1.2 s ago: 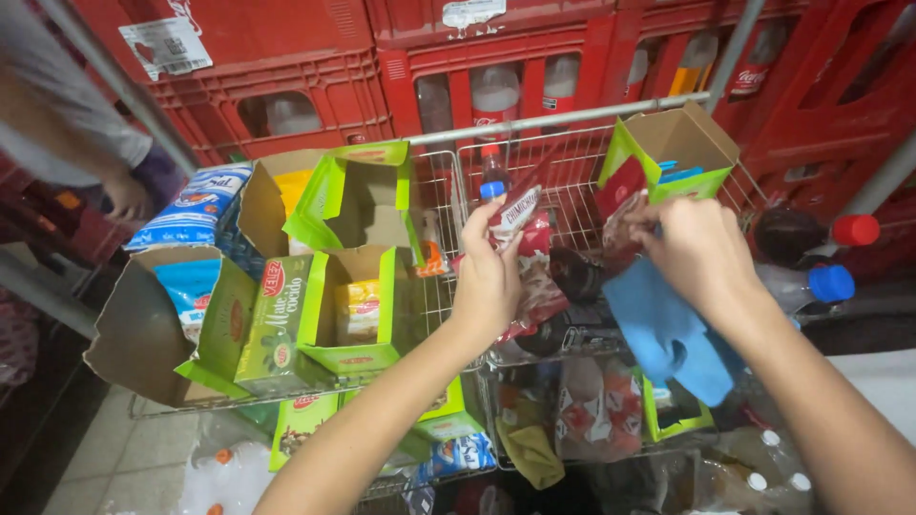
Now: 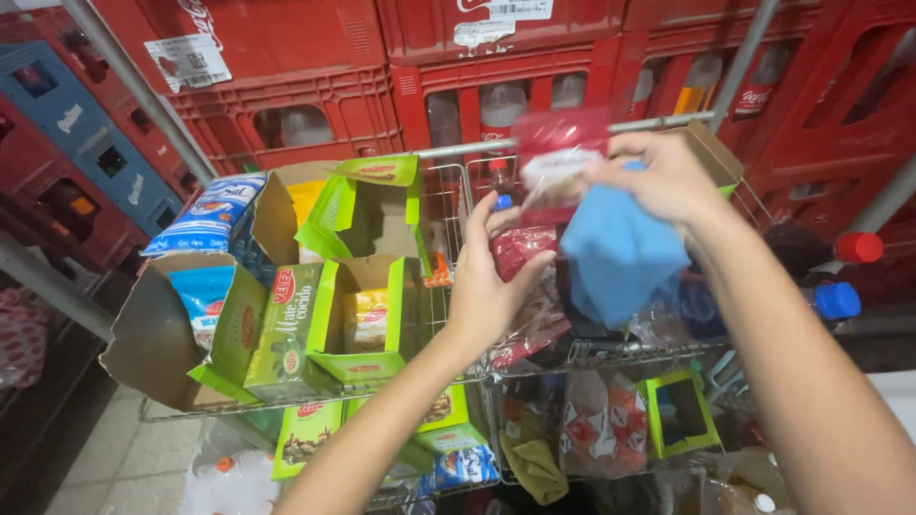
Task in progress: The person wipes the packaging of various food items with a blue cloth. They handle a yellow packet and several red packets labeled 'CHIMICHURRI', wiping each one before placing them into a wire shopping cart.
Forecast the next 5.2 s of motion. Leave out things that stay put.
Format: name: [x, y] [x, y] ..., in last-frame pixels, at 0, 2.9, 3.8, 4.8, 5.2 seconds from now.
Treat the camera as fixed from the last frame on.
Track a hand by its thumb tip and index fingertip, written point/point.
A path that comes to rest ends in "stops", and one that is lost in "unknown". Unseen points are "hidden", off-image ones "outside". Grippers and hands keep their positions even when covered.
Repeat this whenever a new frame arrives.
blue cloth: [623, 250] [668, 428] [665, 239] [589, 236] [596, 231]
red chimichurri packet: [561, 162] [512, 388] [559, 286] [520, 210] [548, 251]
red chimichurri packet: [524, 257] [507, 234] [507, 234] hidden hidden
left hand: [550, 256]/[492, 193] [458, 373]/[495, 363] [536, 236]/[578, 243] [488, 198]/[521, 246] [515, 198]/[588, 211]
right hand: [583, 169]/[596, 159] [642, 423]/[615, 376] [620, 274]/[645, 304] [534, 295]/[529, 258] [593, 198]/[581, 184]

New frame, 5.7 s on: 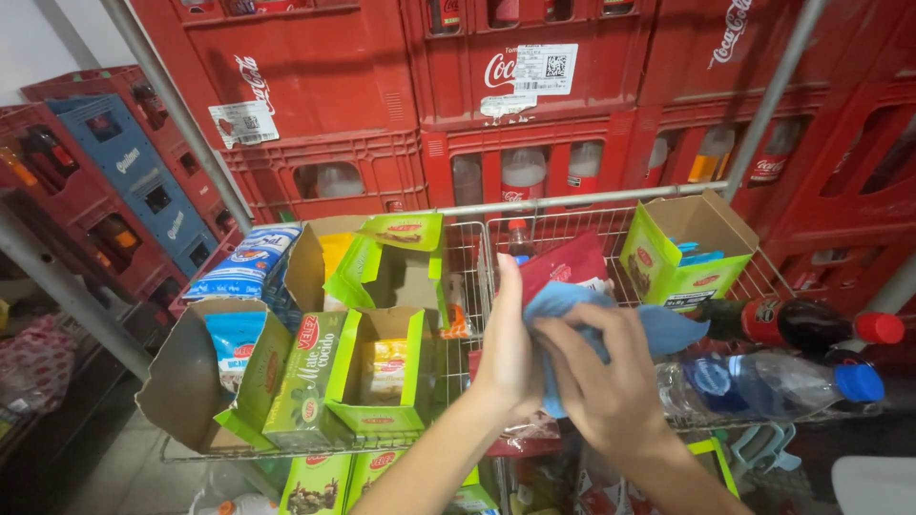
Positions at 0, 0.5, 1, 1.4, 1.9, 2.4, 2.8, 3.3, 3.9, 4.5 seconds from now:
blue cloth: [594, 326] [616, 301] [609, 301] [602, 317] [584, 296] [611, 341] [605, 408] [619, 381] [651, 303] [564, 279]
red chimichurri packet: [561, 279] [565, 315] [560, 257] [554, 287] [546, 265] [534, 276] [560, 270] [583, 260] [517, 281] [508, 272]
left hand: [505, 255]/[579, 280] [546, 244]/[587, 277] [508, 254]/[561, 273] [500, 227]/[566, 241] [517, 245]/[547, 272] [451, 225]/[535, 231] [472, 223]/[547, 221] [498, 243]/[553, 227] [509, 242]/[564, 239] [519, 232]/[578, 243]
right hand: [551, 338]/[542, 318] [601, 257]/[594, 248] [539, 317]/[530, 296] [595, 300]/[604, 275] [557, 294]/[551, 279] [637, 288]/[635, 282] [577, 316]/[572, 311] [605, 307]/[609, 305] [654, 271]/[660, 260] [532, 302]/[540, 274]

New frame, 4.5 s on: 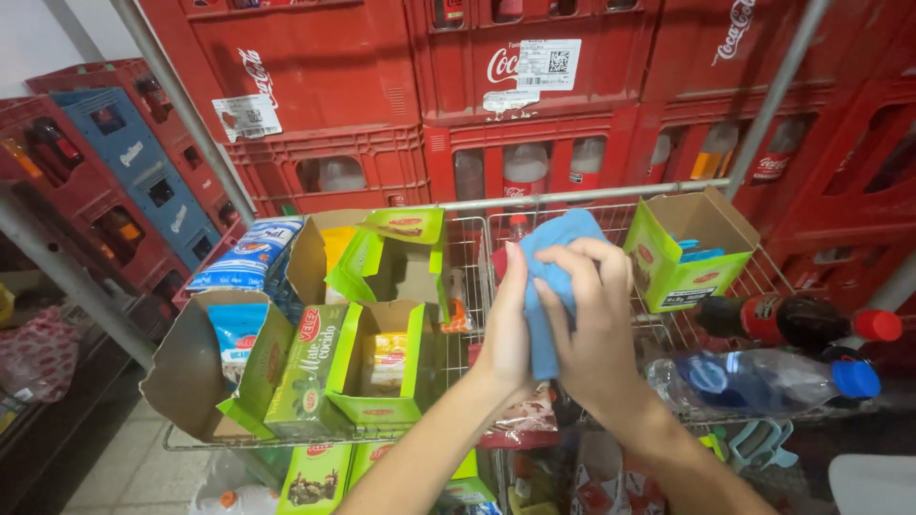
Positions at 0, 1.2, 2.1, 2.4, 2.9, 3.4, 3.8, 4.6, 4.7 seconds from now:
blue cloth: [558, 272] [584, 268] [572, 316] [589, 304] [581, 375] [589, 401] [592, 367] [631, 364] [628, 364]
red chimichurri packet: [504, 265] hidden [543, 278] [534, 292] [520, 274] [534, 312] [478, 311] [408, 277] [410, 282]
left hand: [515, 225]/[574, 237] [543, 235]/[609, 270] [472, 236]/[590, 229] [479, 236]/[567, 230] [520, 260]/[503, 221] [559, 367]/[514, 278] [457, 299]/[468, 288] [374, 268]/[379, 268] [381, 271]/[387, 268]
right hand: [526, 294]/[534, 266] [562, 259]/[566, 243] [563, 323]/[571, 305] [582, 293]/[590, 275] [553, 352]/[567, 303] [575, 337]/[579, 326] [572, 336]/[576, 315] [656, 337]/[666, 336] [652, 334]/[665, 338]

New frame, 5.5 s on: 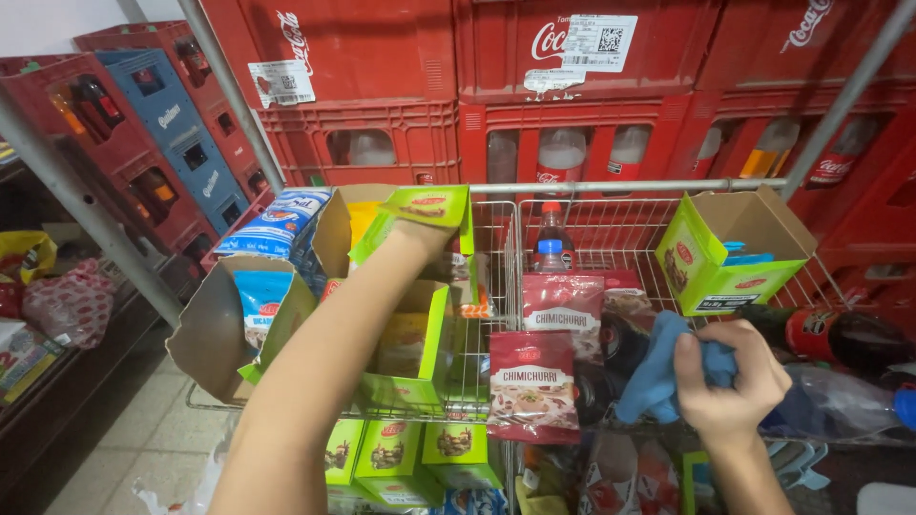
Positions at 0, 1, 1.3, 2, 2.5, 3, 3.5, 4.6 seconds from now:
blue cloth: [666, 369] [664, 370] [663, 370] [662, 372] [661, 372] [665, 370] [666, 367] [623, 381]
red chimichurri packet: [441, 267] hidden hidden hidden hidden hidden [448, 237] [448, 237]
red chimichurri packet: [532, 386] [532, 386] [532, 386] [532, 386] [532, 386] [532, 386] [532, 386] [570, 346]
left hand: [438, 243]/[446, 236] [446, 224]/[446, 226] [441, 231]/[448, 223] [447, 205]/[448, 202] [445, 225]/[449, 226] [440, 244]/[448, 240] [567, 391]/[476, 402] [538, 339]/[547, 296]
right hand: [690, 333]/[699, 339] [687, 330]/[696, 340] [688, 333]/[698, 342] [684, 334]/[692, 340] [681, 335]/[690, 338] [692, 328]/[701, 338] [689, 327]/[697, 338] [619, 372]/[647, 371]

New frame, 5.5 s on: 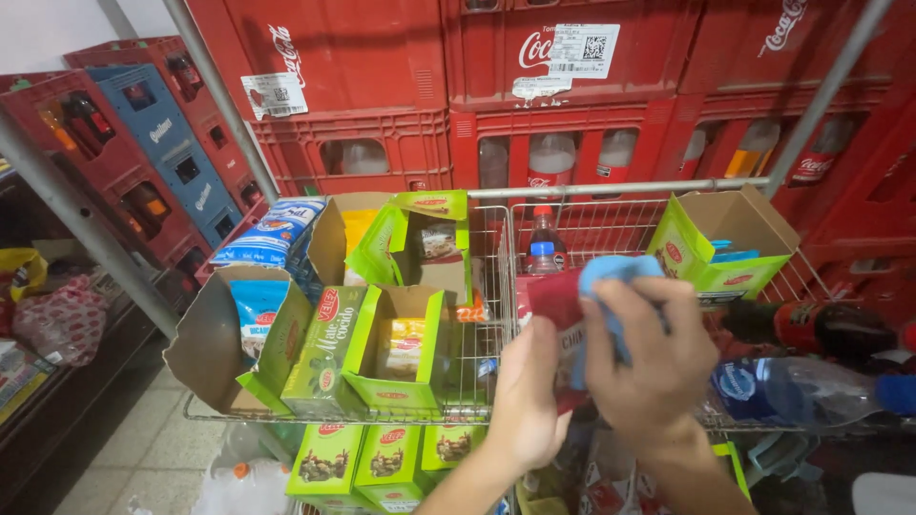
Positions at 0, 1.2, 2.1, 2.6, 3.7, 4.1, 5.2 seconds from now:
blue cloth: [613, 300] [587, 266] [612, 400] [597, 351] [556, 346] [604, 292] [618, 362]
red chimichurri packet: [558, 332] [561, 262] [586, 277] [547, 287] [523, 292] [559, 320] [544, 385]
left hand: [541, 324]/[568, 360] [522, 258]/[533, 311] [537, 248]/[581, 241] [560, 265]/[544, 202] [462, 258]/[540, 207] [532, 284]/[591, 234] [550, 401]/[527, 358]
right hand: [588, 291]/[600, 288] [584, 275]/[589, 268] [636, 341]/[664, 326] [540, 395]/[571, 361] [539, 363]/[545, 340] [557, 330]/[566, 314] [625, 392]/[619, 376]

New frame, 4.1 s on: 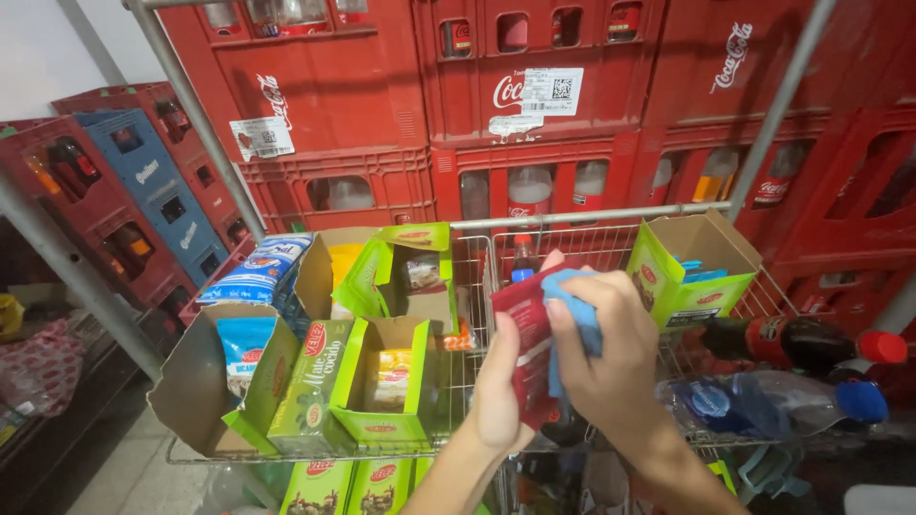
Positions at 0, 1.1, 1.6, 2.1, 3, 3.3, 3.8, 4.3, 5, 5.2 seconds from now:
blue cloth: [572, 315] [594, 382] [612, 397] [617, 399] [614, 399] [617, 396] [615, 395] [618, 396] [622, 400] [634, 400]
red chimichurri packet: [532, 343] [523, 409] [422, 293] [423, 288] hidden hidden hidden hidden [430, 254] [421, 258]
left hand: [505, 310]/[559, 261] [526, 421]/[504, 381] [402, 297]/[406, 288] [402, 291]/[406, 286] [428, 269]/[431, 260] [424, 257]/[428, 255] [419, 247]/[422, 238] [424, 244]/[424, 231] [400, 277]/[406, 256] [425, 297]/[423, 292]
right hand: [532, 353]/[539, 337] [602, 411]/[594, 396] [621, 372]/[642, 361] [622, 376]/[639, 371] [616, 378]/[634, 370] [616, 377]/[633, 367] [616, 378]/[631, 367] [615, 379]/[630, 368] [627, 377]/[645, 363] [672, 379]/[699, 370]

